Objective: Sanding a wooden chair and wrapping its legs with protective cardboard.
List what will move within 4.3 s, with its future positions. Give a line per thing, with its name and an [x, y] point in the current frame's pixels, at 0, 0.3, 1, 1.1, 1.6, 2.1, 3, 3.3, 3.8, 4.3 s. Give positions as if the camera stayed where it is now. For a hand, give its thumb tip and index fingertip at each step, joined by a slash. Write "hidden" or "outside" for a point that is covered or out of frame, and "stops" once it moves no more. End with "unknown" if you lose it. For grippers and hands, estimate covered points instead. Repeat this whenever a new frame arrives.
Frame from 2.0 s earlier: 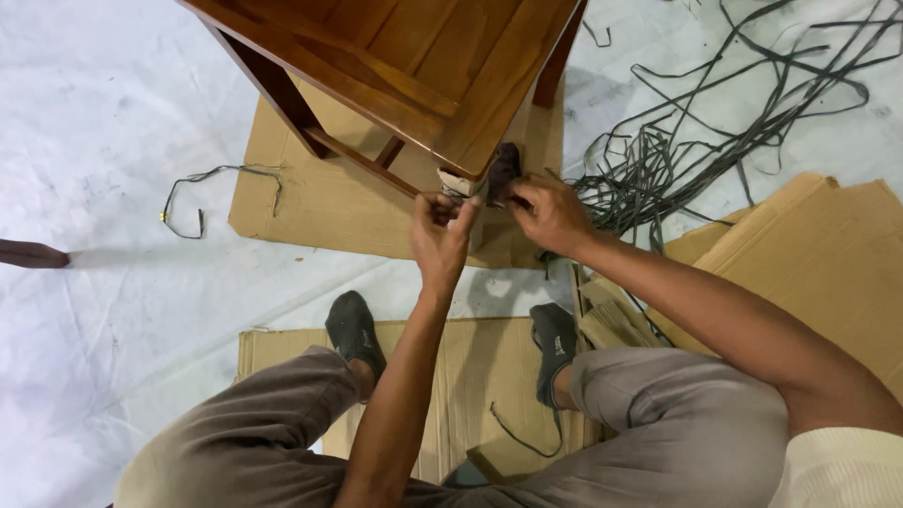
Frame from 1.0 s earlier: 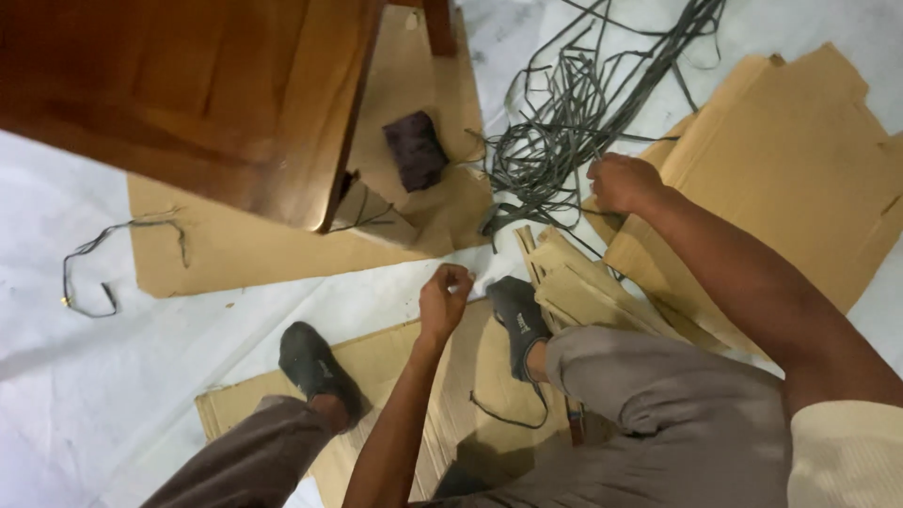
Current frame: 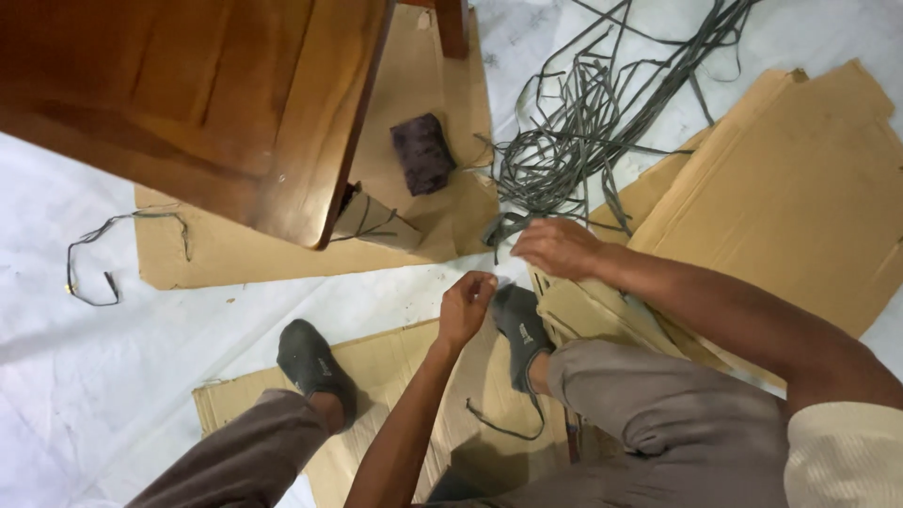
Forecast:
dark raffia strip with pale tip: [505, 268] [457, 261] [409, 255] [407, 256] [420, 246] [384, 173] [369, 195] [374, 215] [374, 232] [371, 234]
left hand: [492, 280]/[489, 278] [470, 262]/[485, 261] [345, 253]/[365, 237] [356, 251]/[379, 241] [365, 242]/[389, 235] [307, 215]/[317, 204] [330, 219]/[335, 213] [341, 227]/[352, 226] [375, 236]/[383, 243] [378, 238]/[385, 242]
right hand: [526, 256]/[518, 252] [494, 289]/[487, 275] [498, 230]/[502, 227] [488, 235]/[488, 223] [451, 252]/[454, 244] [462, 138]/[461, 141] [417, 173]/[409, 172] [415, 204]/[417, 205] [397, 264]/[401, 256] [388, 276]/[386, 270]

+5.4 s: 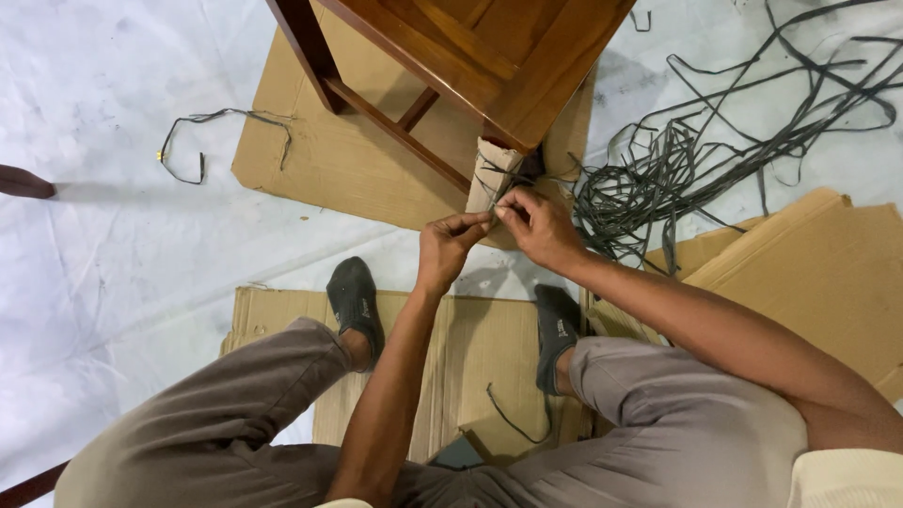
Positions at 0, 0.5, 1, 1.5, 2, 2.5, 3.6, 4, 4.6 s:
left hand: [485, 225]/[488, 216] [483, 233]/[481, 238] [467, 202]/[485, 203] [489, 213]/[492, 210] [490, 223]/[484, 216] [470, 210]/[461, 212] [468, 210]/[483, 196] [467, 210]/[479, 201] [470, 205]/[474, 203]
right hand: [500, 210]/[505, 209] [504, 219]/[496, 206] [501, 218]/[502, 211] [503, 211]/[507, 206] [504, 219]/[503, 212] [517, 198]/[517, 192] [523, 215]/[514, 200] [524, 211]/[513, 196] [526, 201]/[528, 191]

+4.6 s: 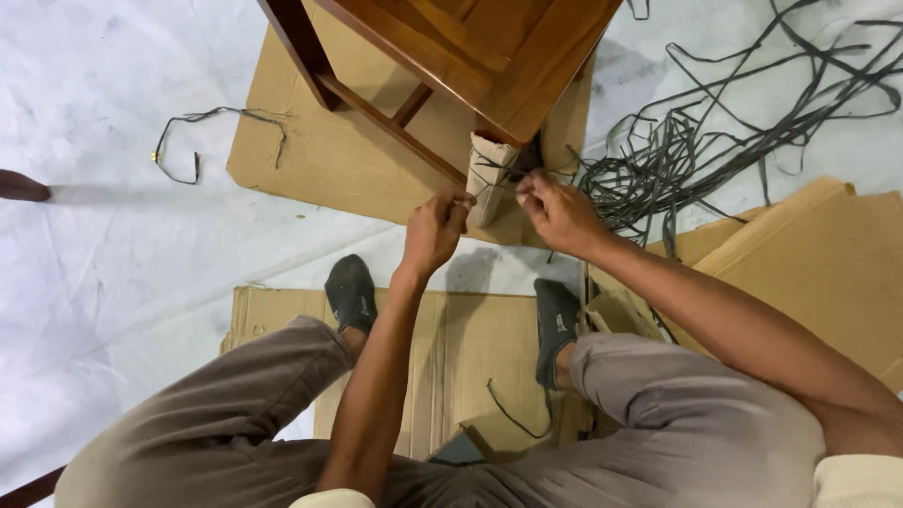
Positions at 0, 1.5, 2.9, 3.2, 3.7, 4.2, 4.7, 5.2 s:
left hand: [464, 203]/[469, 200] [490, 221]/[491, 209] [476, 197]/[484, 204] [479, 198]/[485, 205] [486, 213]/[486, 206] [487, 211]/[481, 200] [484, 204]/[479, 200] [489, 202]/[484, 205]
right hand: [520, 197]/[522, 187] [499, 196]/[507, 195] [492, 202]/[498, 195] [495, 202]/[497, 196] [499, 209]/[498, 203] [498, 210]/[497, 205] [503, 204]/[513, 199] [512, 188]/[512, 194]

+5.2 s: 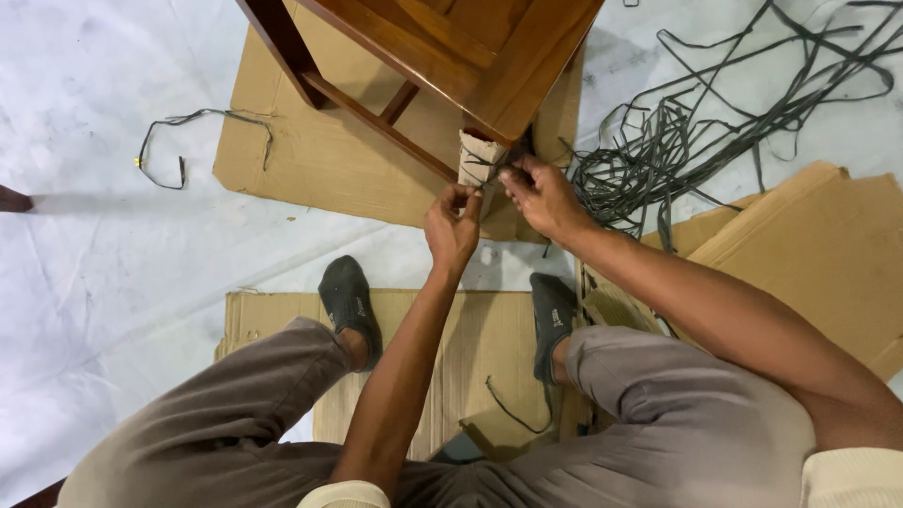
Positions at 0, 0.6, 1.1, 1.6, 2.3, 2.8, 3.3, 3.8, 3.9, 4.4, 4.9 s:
thin dark raffia strip: hidden hidden hidden hidden hidden hidden [619, 229] [615, 228] [617, 224] [576, 251] [542, 235]
left hand: [478, 191]/[473, 194] [483, 197]/[478, 199] [490, 218]/[482, 208] [508, 241]/[500, 234] [533, 297]/[527, 284] [529, 326]/[524, 292] [530, 322]/[524, 288] [530, 310]/[524, 284] [536, 299]/[531, 276] [567, 260]/[572, 226] [505, 237]/[506, 246]
right hand: [501, 176]/[501, 182] [513, 175]/[515, 173] [560, 136]/[560, 131] [611, 150]/[604, 153] [650, 249]/[646, 246] [632, 249]/[616, 234] [622, 228]/[622, 219] [623, 228]/[625, 228] [624, 224]/[624, 224] [590, 252]/[583, 264] [590, 233]/[589, 215]

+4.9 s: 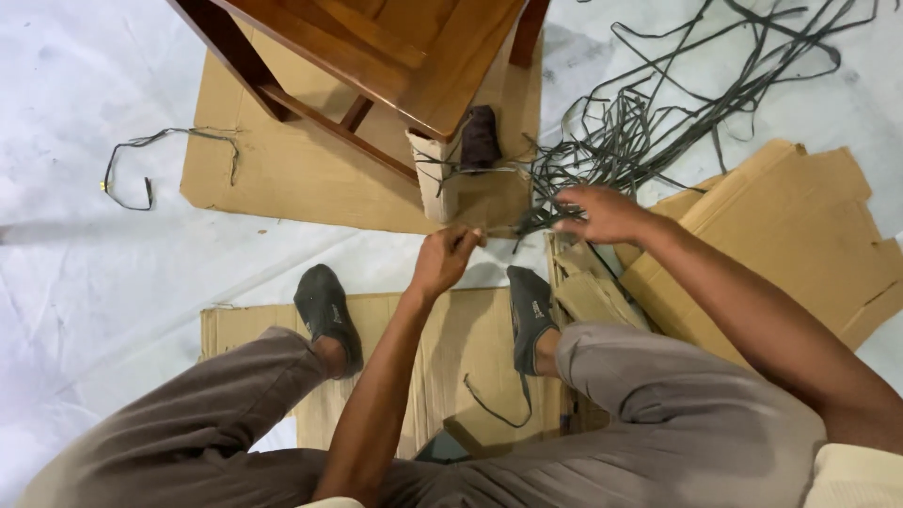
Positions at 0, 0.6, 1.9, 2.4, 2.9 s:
thin dark raffia strip: [511, 230] [483, 216] [479, 181] [467, 194] [463, 196]
left hand: [475, 232]/[477, 241] [454, 226]/[456, 236] [453, 211]/[449, 211] [450, 211]/[400, 160] [447, 208]/[416, 147]
right hand: [556, 225]/[555, 210] [510, 212]/[513, 214] [506, 154]/[509, 163] [479, 174]/[465, 156] [484, 173]/[465, 159]

